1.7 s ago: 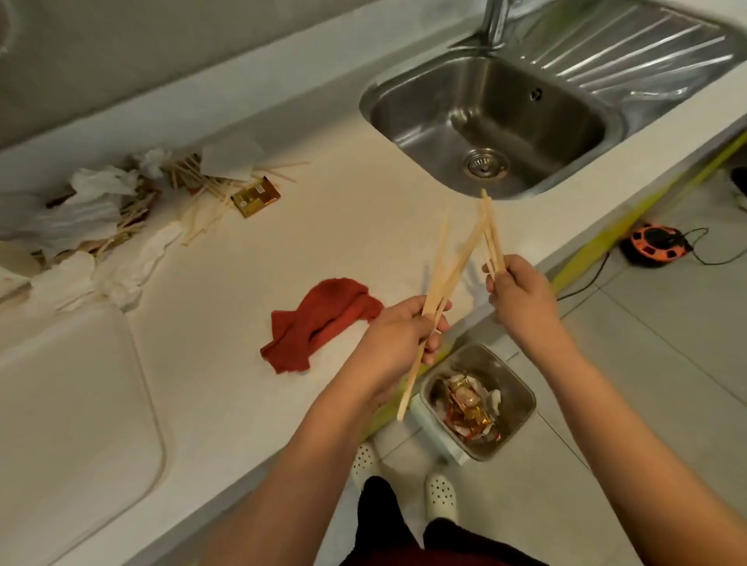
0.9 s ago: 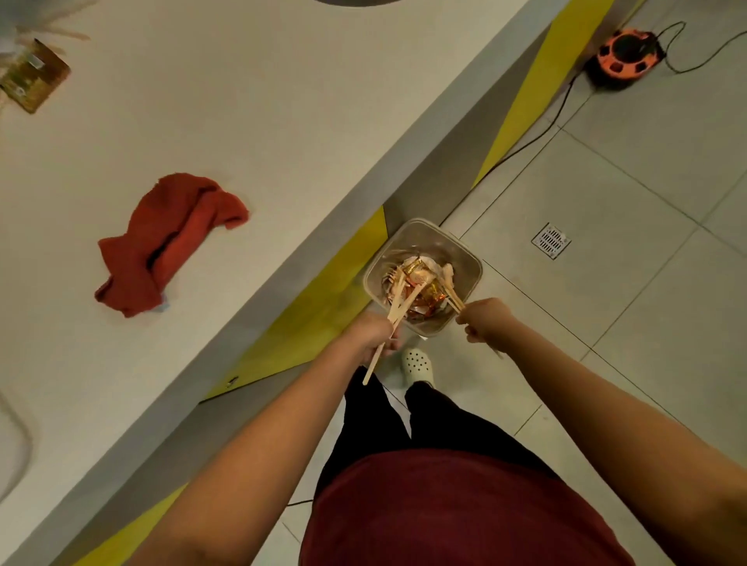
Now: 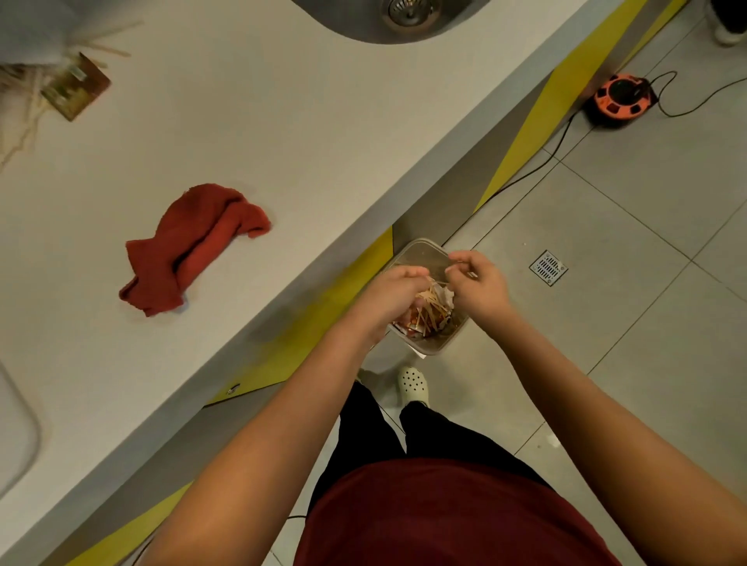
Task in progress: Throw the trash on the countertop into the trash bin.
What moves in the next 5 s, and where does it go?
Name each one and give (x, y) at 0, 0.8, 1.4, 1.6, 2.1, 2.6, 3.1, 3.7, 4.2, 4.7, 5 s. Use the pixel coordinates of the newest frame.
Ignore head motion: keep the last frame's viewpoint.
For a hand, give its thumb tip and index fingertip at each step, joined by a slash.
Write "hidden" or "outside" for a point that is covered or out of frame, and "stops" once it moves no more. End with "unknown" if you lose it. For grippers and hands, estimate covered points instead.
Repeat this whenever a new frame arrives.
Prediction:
gold foil sachet: (76, 85) (76, 85) (76, 85) (53, 86) (74, 110) (85, 105) (81, 98) (83, 98) (85, 95) (87, 77) (118, 47)
left hand: (428, 281)/(433, 273) outside (9, 114)/outside outside outside outside outside outside outside outside outside
right hand: (452, 268)/(448, 257) (147, 70)/(128, 64) (65, 104)/(44, 75) (59, 106)/(42, 74) (61, 117)/(55, 76) (71, 128)/(72, 74) (67, 124)/(67, 78) (69, 126)/(72, 81) (69, 120)/(76, 83) (90, 71)/(75, 59) (125, 40)/(93, 20)

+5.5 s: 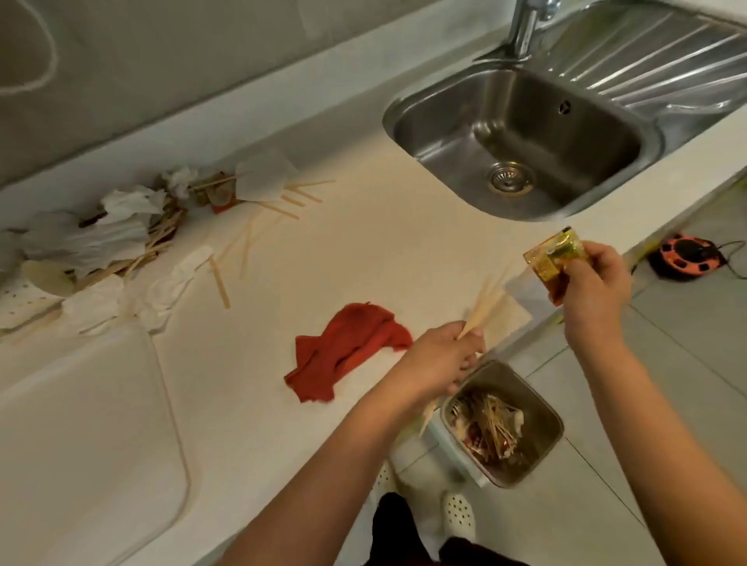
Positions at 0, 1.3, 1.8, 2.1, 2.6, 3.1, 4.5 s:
crumpled white tissue: (170, 288) (170, 288) (170, 288) (170, 288) (212, 285) (216, 281) (221, 238)
wooden stirrer: (246, 247) (246, 247) (246, 247) (246, 247) (256, 241) (267, 234) (277, 223)
left hand: (484, 335)/(486, 356) (548, 437)/(550, 431) (318, 310)/(324, 300) (187, 294)/(189, 281) (202, 306)/(191, 277) (199, 292)/(186, 269) (192, 253)/(209, 256)
right hand: (577, 268)/(574, 251) (572, 431)/(571, 415) (407, 312)/(397, 300) (301, 299)/(301, 284) (223, 292)/(234, 256) (249, 262)/(268, 248) (298, 243)/(286, 245)

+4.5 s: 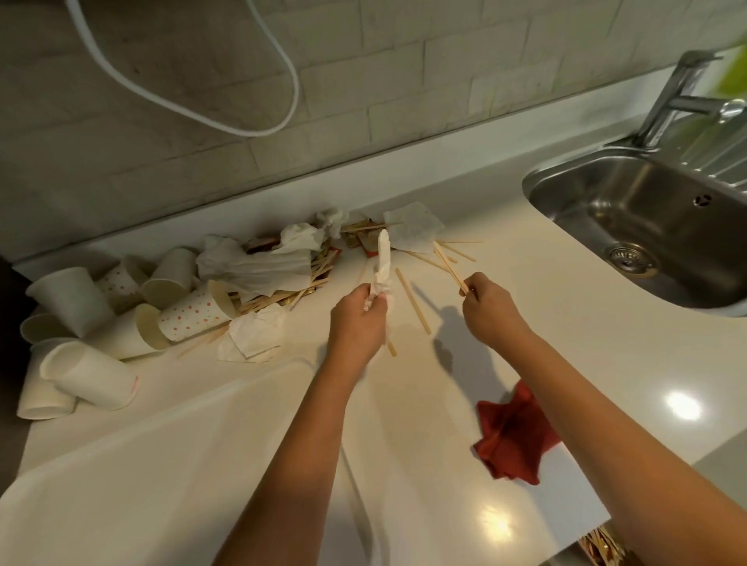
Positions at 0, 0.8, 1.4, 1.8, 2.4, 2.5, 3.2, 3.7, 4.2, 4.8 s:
crumpled white tissue: (381, 274) (706, 506) (590, 549) (612, 542) stops
wooden stirrer: (452, 268) outside outside hidden hidden hidden hidden hidden hidden hidden
pair of wooden stirrers: (390, 342) (390, 342) (390, 342) (390, 342) (390, 342) (390, 342) (366, 305) (353, 293) (369, 275) (604, 384)
wooden stirrer: (413, 301) (413, 301) (413, 301) (413, 301) (413, 301) (413, 301) (416, 295) (413, 289) (440, 272) (636, 278)
left hand: (382, 289)/(391, 293) outside outside outside (525, 371)/(523, 356) (479, 351)/(477, 336) (372, 303)/(347, 287) (342, 293)/(343, 291) (350, 284)/(354, 281) (609, 383)/(619, 385)
right hand: (476, 292)/(461, 292) outside outside (741, 557)/(733, 542) (653, 383)/(645, 373) (611, 368)/(599, 359) (426, 314)/(433, 304) (447, 298)/(445, 292) (464, 289)/(455, 296) (675, 315)/(662, 316)

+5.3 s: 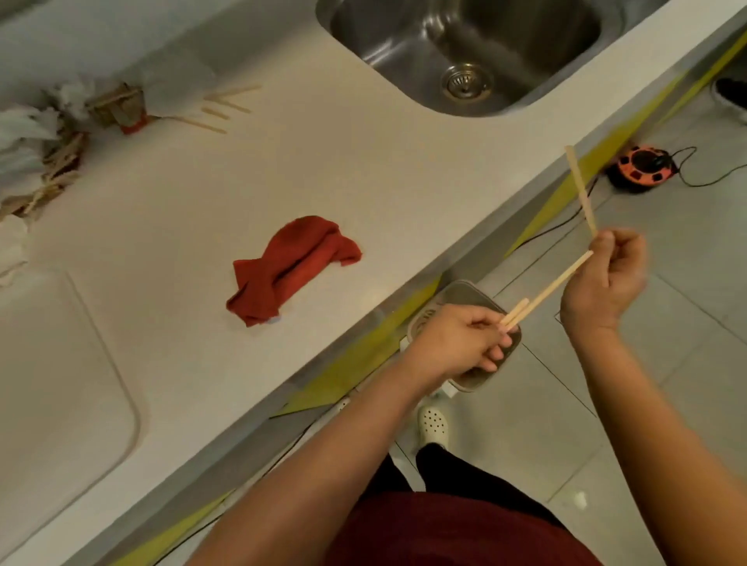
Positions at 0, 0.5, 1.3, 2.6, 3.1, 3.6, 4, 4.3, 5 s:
pair of wooden stirrers: (519, 313) (437, 396) hidden hidden hidden hidden hidden hidden hidden
wooden stirrer: (582, 194) (508, 374) hidden hidden hidden hidden hidden hidden hidden
flat white napkin: (177, 84) (177, 84) (177, 84) (177, 84) (208, 94) (158, 62) (177, 94) (228, 108) (517, 272)
bunch of wooden stirrers: (219, 109) (219, 109) (219, 109) (219, 109) (223, 118) (211, 117) (223, 89) (294, 82) (560, 221)
left hand: (494, 339)/(503, 337) (448, 396)/(447, 396) (503, 309)/(507, 299) (180, 112)/(188, 101) (191, 105)/(197, 110) (135, 72)/(137, 71) (136, 91)/(138, 83) (178, 103)/(176, 83) (493, 294)/(499, 288)
right hand: (597, 249)/(593, 244) (532, 386)/(522, 390) (517, 281)/(515, 267) (216, 148)/(242, 100) (236, 109)/(239, 117) (237, 116)/(244, 114) (257, 115)/(258, 116) (325, 102)/(320, 126) (555, 263)/(538, 270)

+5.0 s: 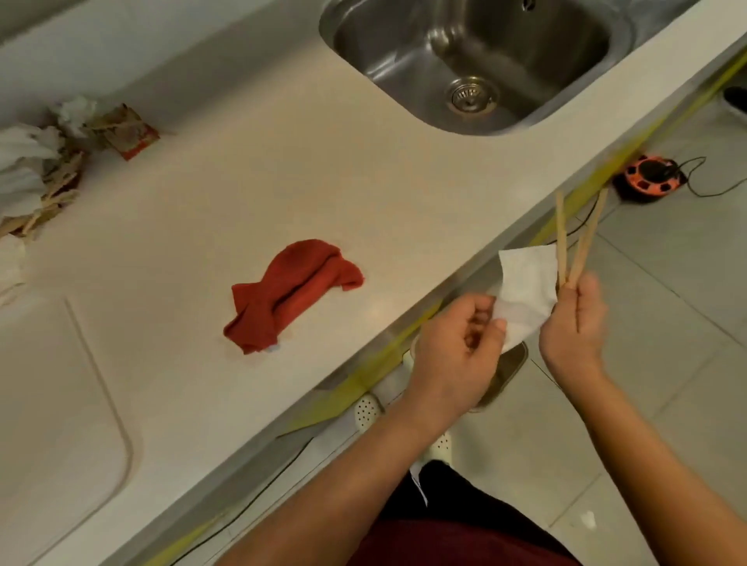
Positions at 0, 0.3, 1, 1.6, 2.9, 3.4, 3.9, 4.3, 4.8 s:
flat white napkin: (526, 292) (487, 367) (469, 367) stops
bunch of wooden stirrers: (573, 245) (530, 369) hidden hidden hidden hidden hidden hidden hidden
wooden stirrer: (152, 135) (152, 135) (152, 135) (152, 135) (152, 135) (152, 135) (152, 135) (138, 126) (114, 112)
red and gold sachet: (131, 135) (131, 135) (131, 135) (131, 135) (131, 135) (131, 135) (157, 147) (155, 127) (213, 138)
left hand: (502, 323)/(508, 318) (479, 382)/(482, 372) (460, 375)/(455, 373) (496, 337)/(503, 327) (55, 250)/(46, 239) (95, 154)/(112, 140) (121, 128)/(134, 134) (96, 108)/(108, 111) (101, 153)/(114, 137)
right hand: (568, 288)/(549, 295) (540, 396)/(526, 397) (510, 381)/(505, 369) (522, 325)/(521, 311) (187, 220)/(175, 210) (175, 158)/(184, 147) (148, 148)/(179, 131) (142, 120)/(157, 129) (189, 116)/(180, 109)

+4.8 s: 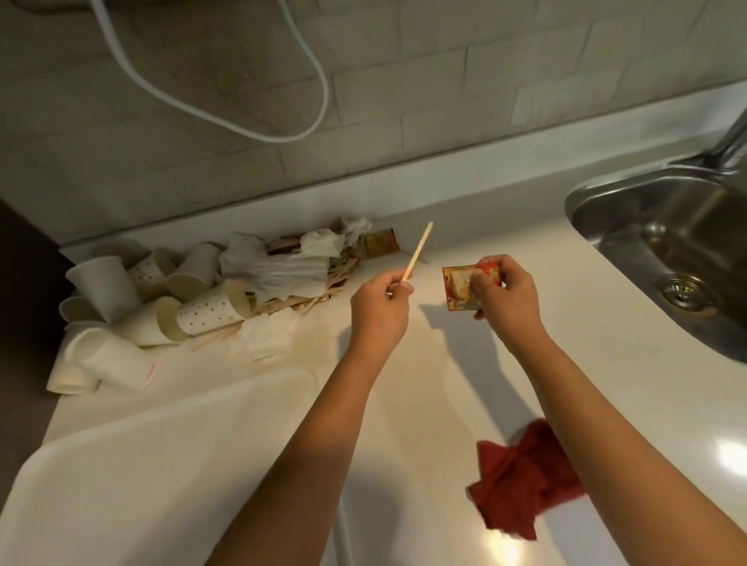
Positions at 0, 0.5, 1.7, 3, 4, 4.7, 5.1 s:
wooden stirrer: (416, 254) (568, 428) hidden hidden hidden hidden hidden
red and gold sachet: (469, 286) (603, 423) outside stops
red and gold sachet: (378, 243) (378, 243) (378, 243) (378, 243) (393, 252) (412, 275) (503, 401)
wooden stirrer: (413, 257) (413, 257) (413, 257) (413, 257) (413, 261) (462, 274) (561, 378)
left hand: (406, 290)/(416, 277) (543, 481)/(561, 482) outside (381, 304)/(382, 286) (381, 252)/(385, 249) (411, 281)/(413, 271) (498, 409)/(511, 404)
right hand: (485, 280)/(481, 273) (641, 463)/(630, 445) outside (448, 320)/(443, 303) (436, 260)/(433, 260) (495, 315)/(484, 318) (596, 412)/(587, 439)

